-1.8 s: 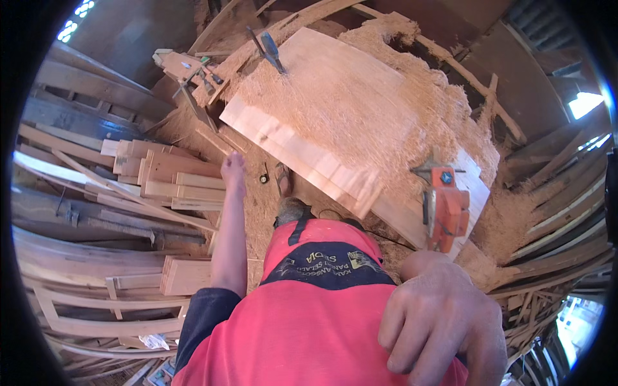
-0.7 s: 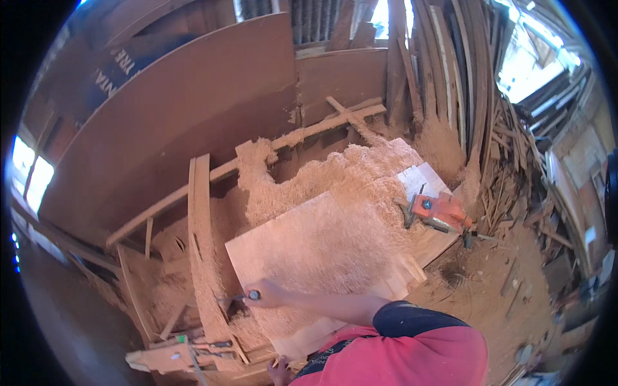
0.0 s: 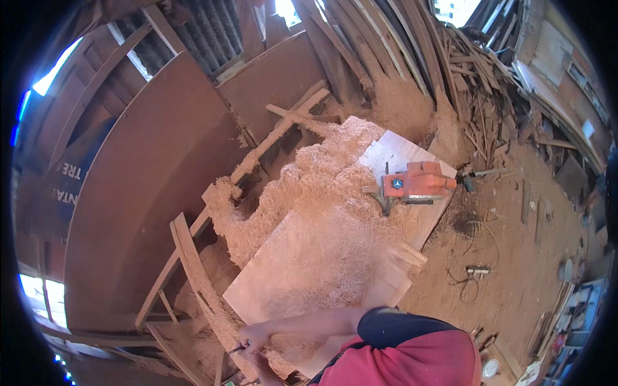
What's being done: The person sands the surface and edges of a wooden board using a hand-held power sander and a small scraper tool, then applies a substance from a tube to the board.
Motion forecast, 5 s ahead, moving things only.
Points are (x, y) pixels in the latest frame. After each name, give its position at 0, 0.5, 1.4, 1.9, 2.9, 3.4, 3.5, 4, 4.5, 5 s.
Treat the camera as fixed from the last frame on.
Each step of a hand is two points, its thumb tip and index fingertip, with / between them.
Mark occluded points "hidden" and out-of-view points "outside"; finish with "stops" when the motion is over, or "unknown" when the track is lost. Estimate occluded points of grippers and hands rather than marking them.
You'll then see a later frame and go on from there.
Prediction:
wide wooden board: (319, 280) (319, 280) (319, 280) (319, 280) (319, 281) (287, 288) (282, 286) (324, 302) (333, 337) (195, 320)
metal bar clamp with blue handle: (240, 347) (253, 345) (255, 355) outside (277, 385) stops
left hand: (246, 338)/(243, 337) (244, 338)/(249, 344) (241, 360)/(248, 365) outside (305, 370)/(311, 370) outside outside outside outside outside
right hand: (243, 350)/(248, 345) (263, 350)/(244, 340) (333, 292)/(322, 287) (396, 265)/(392, 258) (413, 265)/(419, 251) (408, 285)/(408, 266) (408, 286)/(406, 268) (418, 270)/(418, 249) (415, 287)/(407, 275) (322, 334)/(311, 323)

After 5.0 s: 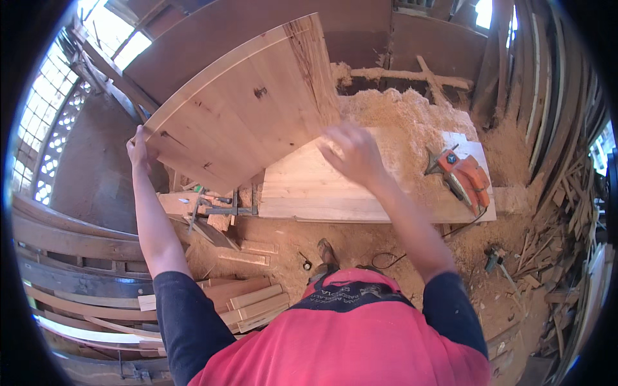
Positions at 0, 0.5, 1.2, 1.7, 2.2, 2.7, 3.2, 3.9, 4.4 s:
wide wooden board: (246, 108) (243, 138) (337, 185) (336, 183) (338, 196) (331, 164) (330, 166) (326, 170) (316, 155)
metal bar clamp with blue handle: (230, 208) (230, 208) (230, 208) (230, 208) (230, 208) (230, 208) (230, 208) (230, 208) (220, 188)
left hand: (140, 126)/(140, 134) (165, 200)/(160, 201) (304, 279)/(307, 269) (248, 217)/(241, 218) (278, 261)/(274, 264) (265, 217)/(265, 218) (265, 216)/(264, 215) (231, 222)/(234, 228) (222, 207)/(229, 212)
right hand: (323, 148)/(326, 135) (381, 209)/(378, 206) (378, 231)/(376, 219) (382, 247)/(383, 241) (397, 259)/(410, 244) (392, 223)/(395, 219) (392, 225)/(390, 225) (398, 228)/(399, 228) (336, 170)/(338, 164)

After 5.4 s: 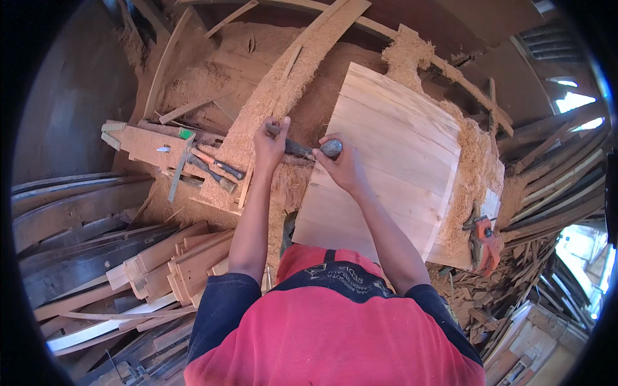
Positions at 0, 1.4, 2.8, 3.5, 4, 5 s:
metal bar clamp with blue handle: (301, 150) (310, 148) (335, 157) (344, 156) (337, 151) (337, 153)
left hand: (287, 120)/(279, 133) (302, 115)/(293, 129) (330, 132)/(321, 131) (358, 147)/(350, 157) (343, 130)/(329, 133) (303, 120)/(298, 122)
right hand: (316, 153)/(325, 144) (338, 159)/(330, 142) (348, 172)/(360, 160) (405, 239)/(408, 237) (453, 260)/(456, 259) (479, 264)/(488, 259)

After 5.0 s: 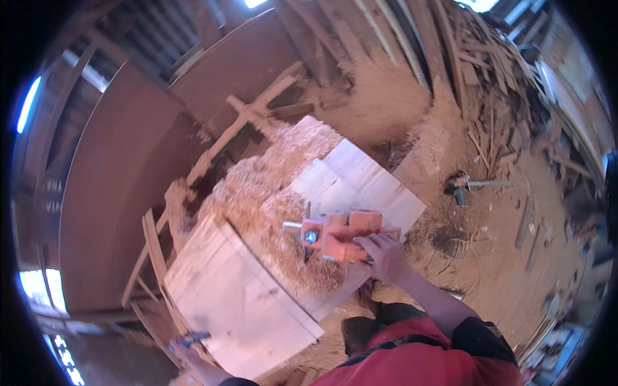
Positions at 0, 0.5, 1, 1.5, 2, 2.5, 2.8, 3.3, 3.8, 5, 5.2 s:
orange electric hand planer: (343, 236) (342, 242) (336, 382) (331, 354) (334, 319) (306, 341) (289, 354) (256, 375) (258, 372) (263, 370) (248, 378)
left hand: (170, 338)/(172, 340) (342, 364)/(337, 359) outside (334, 377)/(313, 377) (325, 339)/(316, 348) (300, 355)/(297, 361) (283, 367)/(282, 369) (251, 385)/outside (253, 385)/(256, 384) (259, 382)/(261, 385) outside
right hand: (355, 264)/(360, 241) (345, 271)/(349, 258) outside/(343, 377) (350, 359)/(341, 347) (350, 325)/(341, 318) (312, 356)/(302, 349) (292, 367)/(282, 360) outside/(252, 379) outside/(258, 377) (264, 385)/(260, 376) outside/(244, 383)

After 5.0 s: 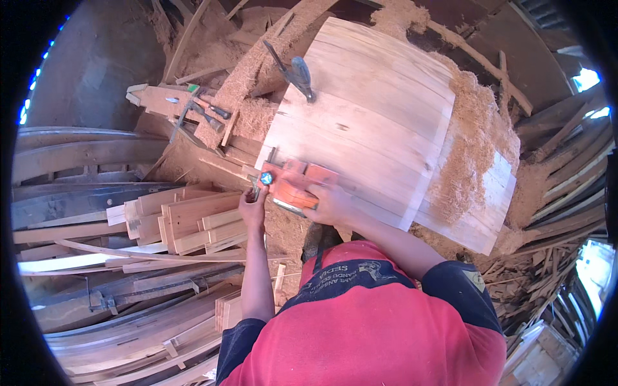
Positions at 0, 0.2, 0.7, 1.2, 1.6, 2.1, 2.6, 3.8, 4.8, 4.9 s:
orange electric hand planer: (297, 187) (264, 172) (335, 203) (393, 226) (309, 190) (278, 180) (411, 235) (299, 189) (308, 189) (296, 186)
left hand: (265, 188)/(253, 189) (233, 176)/(226, 179) (300, 203)/(289, 201) (363, 226)/(342, 222) (274, 191)/(264, 192) (246, 180)/(242, 184) (383, 237)/(358, 235) (265, 189)/(259, 190) (278, 192)/(266, 194) (263, 186)/(253, 189)
right hand: (306, 209)/(311, 196) (266, 192)/(272, 179) (352, 229)/(353, 209) (410, 249)/(409, 231) (318, 212)/(320, 197) (284, 201)/(289, 188) (425, 258)/(427, 242) (309, 213)/(313, 197) (322, 216)/(325, 200) (304, 209)/(307, 192)

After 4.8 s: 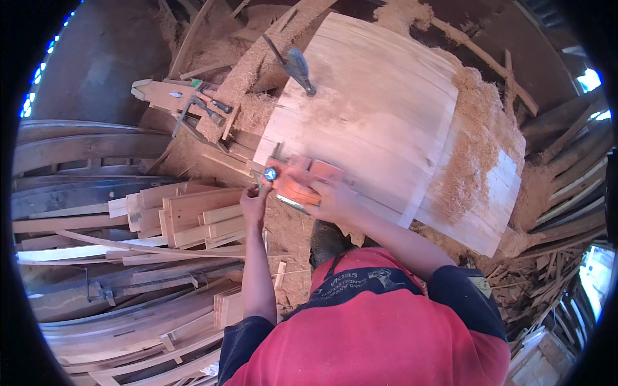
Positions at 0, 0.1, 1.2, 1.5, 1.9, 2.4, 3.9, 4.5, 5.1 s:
orange electric hand planer: (302, 182) (291, 179) (402, 229) (348, 205) (271, 172) (306, 184) (247, 160) (412, 233) (304, 185)
left hand: (273, 185)/(262, 187) (258, 179)/(250, 183) (372, 229)/(349, 225) (321, 206)/(301, 204) (243, 175)/(231, 177) (273, 187)/(260, 186) (217, 164)/(213, 169) (381, 233)/(358, 227) (270, 186)/(257, 188)
right hand: (315, 208)/(318, 193) (296, 201)/(300, 184) (418, 252)/(418, 235) (366, 231)/(367, 213) (272, 191)/(279, 177) (314, 210)/(322, 194) (244, 180)/(250, 166) (427, 258)/(427, 241) (310, 209)/(314, 192)

